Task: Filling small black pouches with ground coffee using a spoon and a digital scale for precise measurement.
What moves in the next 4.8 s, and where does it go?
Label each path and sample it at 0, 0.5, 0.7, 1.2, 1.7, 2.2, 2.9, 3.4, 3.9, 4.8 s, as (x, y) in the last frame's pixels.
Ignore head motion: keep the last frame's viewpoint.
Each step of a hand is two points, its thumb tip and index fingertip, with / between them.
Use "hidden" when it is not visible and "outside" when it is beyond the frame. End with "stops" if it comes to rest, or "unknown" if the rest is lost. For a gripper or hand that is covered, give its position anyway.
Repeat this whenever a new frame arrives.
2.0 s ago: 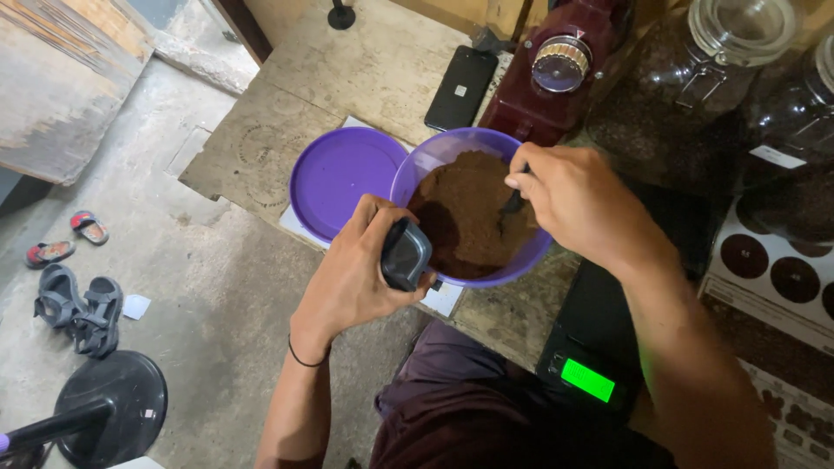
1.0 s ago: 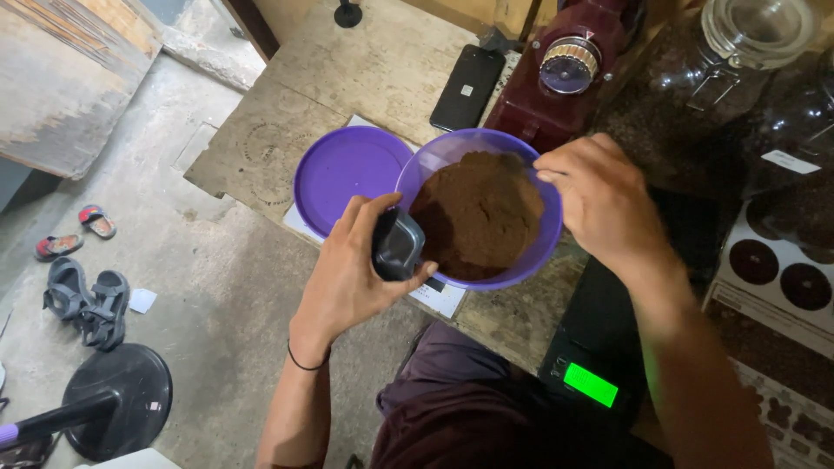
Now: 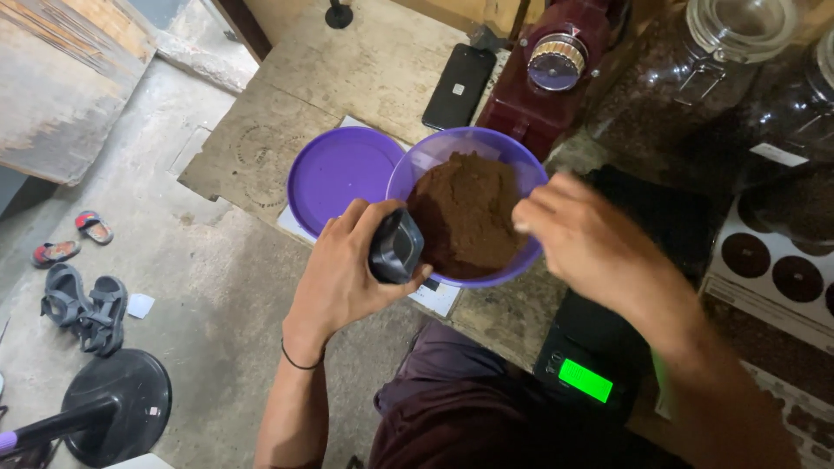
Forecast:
small black pouch: (395, 248) (390, 249) (387, 247) (397, 228) (421, 221) (396, 225) (407, 231) (412, 220) (411, 221) (407, 227)
black spoon: (497, 200) (489, 216) (494, 221) (522, 200) (475, 214) (521, 174) (502, 216) (532, 178) (449, 237) (515, 200)
left hand: (430, 272)/(404, 210) (412, 290)/(396, 212) (413, 283)/(388, 220) (420, 267)/(393, 205) (442, 261)/(419, 199) (420, 262)/(389, 200) (431, 269)/(402, 205) (432, 242)/(404, 202) (435, 258)/(405, 196) (427, 261)/(399, 200)
right hand: (551, 226)/(527, 236) (495, 217)/(489, 222) (500, 216)/(494, 221) (553, 188)/(542, 188) (497, 203)/(487, 206) (538, 170)/(529, 168) (517, 201)/(510, 203) (564, 155)/(556, 159) (475, 239)/(457, 247) (538, 184)/(528, 188)

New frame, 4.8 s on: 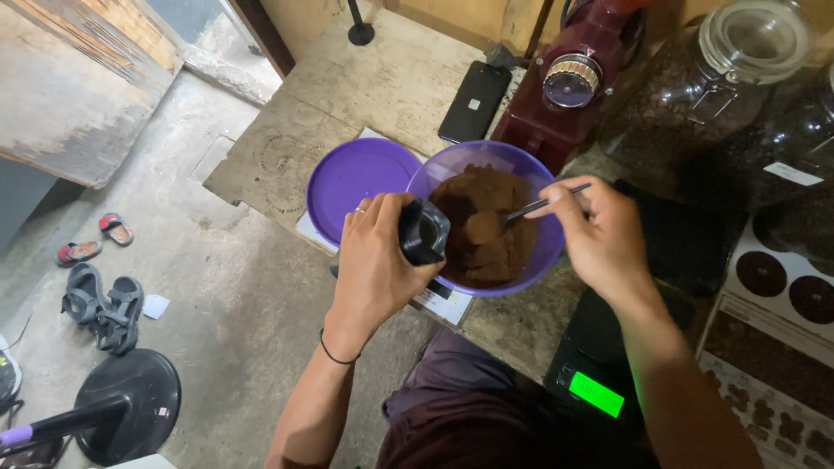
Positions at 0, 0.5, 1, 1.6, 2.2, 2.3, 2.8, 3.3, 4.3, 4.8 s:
small black pouch: (420, 233) (427, 221) (423, 227) (420, 234) (429, 223) (430, 222) (419, 222) (409, 258) (654, 258) (681, 278)
black spoon: (525, 210) (531, 178) (502, 210) (512, 222) (555, 176) (543, 173) (510, 200) (519, 210) (532, 225) (532, 225)
left hand: (438, 267)/(413, 207) (448, 241)/(420, 198) (448, 261)/(417, 202) (440, 265)/(414, 208) (454, 249)/(420, 203) (454, 247)/(420, 195) (450, 235)/(415, 196) (457, 269)/(425, 229) (727, 310)/(666, 230) (749, 354)/(685, 230)
right hand: (547, 195)/(538, 199) (562, 156)/(553, 160) (535, 202)/(517, 204) (526, 204)/(523, 209) (594, 145)/(586, 156) (579, 144)/(568, 153) (564, 202)/(547, 201) (514, 229)/(521, 189) (797, 335)/(711, 248) (726, 326)/(701, 316)

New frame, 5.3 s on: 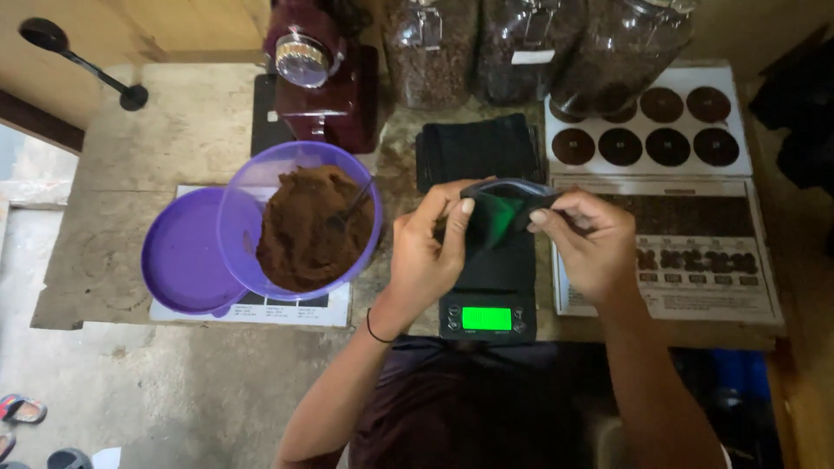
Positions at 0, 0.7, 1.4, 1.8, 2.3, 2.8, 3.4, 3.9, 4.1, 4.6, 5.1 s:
small black pouch: (502, 212) (498, 217) (498, 212) (498, 212) (463, 235) (262, 321) (224, 286) (235, 266) (233, 261) (239, 257) (240, 258)
black spoon: (349, 208) (349, 208) (349, 208) (349, 208) (349, 208) (349, 208) (321, 184) (324, 189) (330, 168) (247, 252) (321, 188)
left hand: (466, 204)/(483, 191) (441, 217)/(449, 187) (413, 216)/(415, 191) (426, 220)/(419, 197) (528, 262)/(453, 182) (298, 315)/(274, 295) (248, 287)/(207, 263) (256, 283)/(207, 252) (255, 266)/(206, 255) (259, 269)/(213, 247) (269, 271)/(211, 240)
right hand: (533, 211)/(537, 211) (567, 202)/(556, 210) (574, 213)/(559, 232) (563, 216)/(562, 206) (486, 256)/(489, 257) (360, 200)/(368, 174) (298, 178)/(294, 180) (313, 168)/(307, 172) (321, 138)/(322, 144) (230, 237)/(215, 255) (297, 182)/(296, 184)

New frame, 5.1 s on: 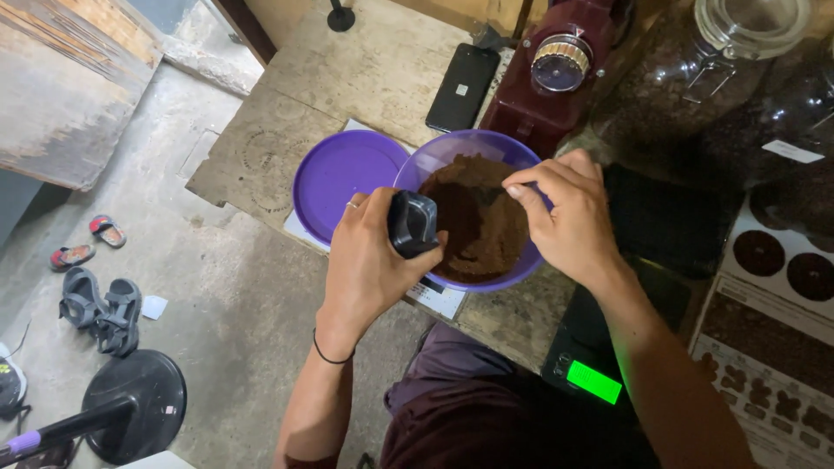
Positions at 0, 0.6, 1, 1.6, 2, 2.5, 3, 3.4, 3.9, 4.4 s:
small black pouch: (412, 224) (415, 224) (411, 227) (453, 262) (593, 304) (685, 303) (684, 307) (669, 298) (657, 290) (668, 297)
black spoon: (506, 190) (537, 179) (507, 189) (512, 212) stops
left hand: (442, 253)/(406, 201) (445, 242)/(407, 211) (444, 243)/(404, 215) (516, 292)/(469, 244) (683, 415)/(601, 272) (651, 292)/(656, 285) (652, 295)/(662, 292) (626, 281)/(650, 262) (596, 265)/(606, 240) (635, 294)/(637, 246)
right hand: (509, 184)/(507, 185) (580, 162)/(572, 165) (541, 185)/(538, 189) (550, 224)/(554, 197) (635, 384)/(621, 323) (734, 316)/(744, 313) (737, 324)/(737, 324) (765, 322)/(735, 322) (751, 313)/(717, 328) (758, 328)/(748, 310)

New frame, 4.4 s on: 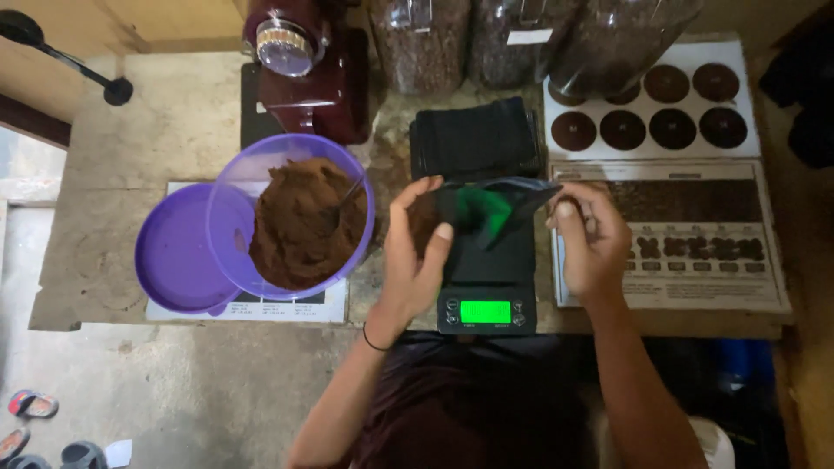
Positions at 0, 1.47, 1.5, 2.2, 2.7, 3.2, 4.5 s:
small black pouch: (493, 211) (223, 292) (224, 291) (219, 276) (219, 265) (212, 266) (429, 222)
black spoon: (345, 199) (347, 202) (350, 201) (323, 182) (319, 160) (273, 192) (331, 197)
left hand: (446, 225)/(428, 182) (257, 302)/(196, 275) (257, 300)/(196, 274) (257, 288)/(183, 253) (258, 285)/(185, 245) (256, 281)/(182, 246) (476, 240)/(427, 183)
right hand: (565, 202)/(556, 189) (345, 195)/(347, 177) (346, 197)/(349, 182) (301, 163)/(313, 166) (308, 122)/(313, 135) (248, 168)/(257, 174) (514, 244)/(478, 162)

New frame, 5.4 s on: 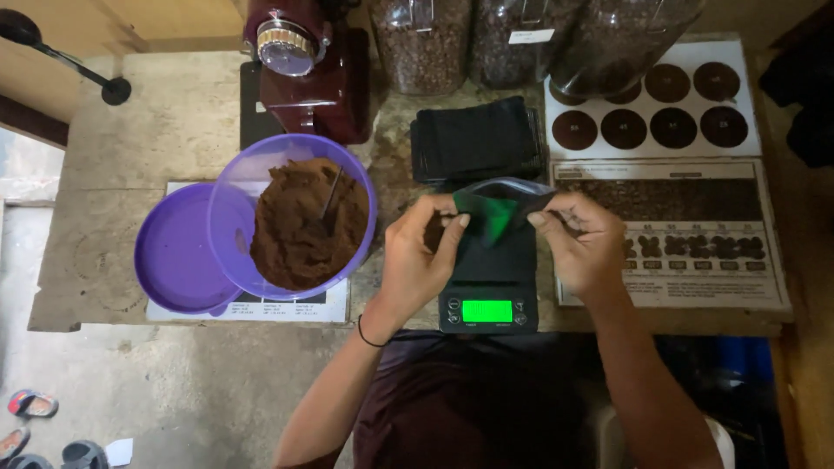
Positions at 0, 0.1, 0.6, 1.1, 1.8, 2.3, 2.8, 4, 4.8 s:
small black pouch: (499, 210) (498, 211) (500, 207) (499, 205) (499, 205) (451, 241) (237, 321) (225, 262) (225, 263)
black spoon: (330, 199) (330, 199) (330, 199) (330, 199) (330, 199) (330, 199) (330, 199) (272, 209) (273, 212)
left hand: (461, 218)/(462, 209) (460, 220)/(462, 211) (456, 226)/(457, 206) (425, 220)/(427, 200) (438, 220)/(431, 189) (515, 269)/(424, 179) (285, 335)/(242, 288) (266, 273)/(206, 244) (266, 274)/(208, 249)
right hand: (531, 213)/(534, 208) (535, 215)/(535, 212) (538, 214)/(535, 208) (577, 197)/(560, 209) (562, 208)/(563, 196) (470, 267)/(477, 273) (338, 192)/(324, 173) (259, 193)/(269, 185) (266, 192)/(272, 189)

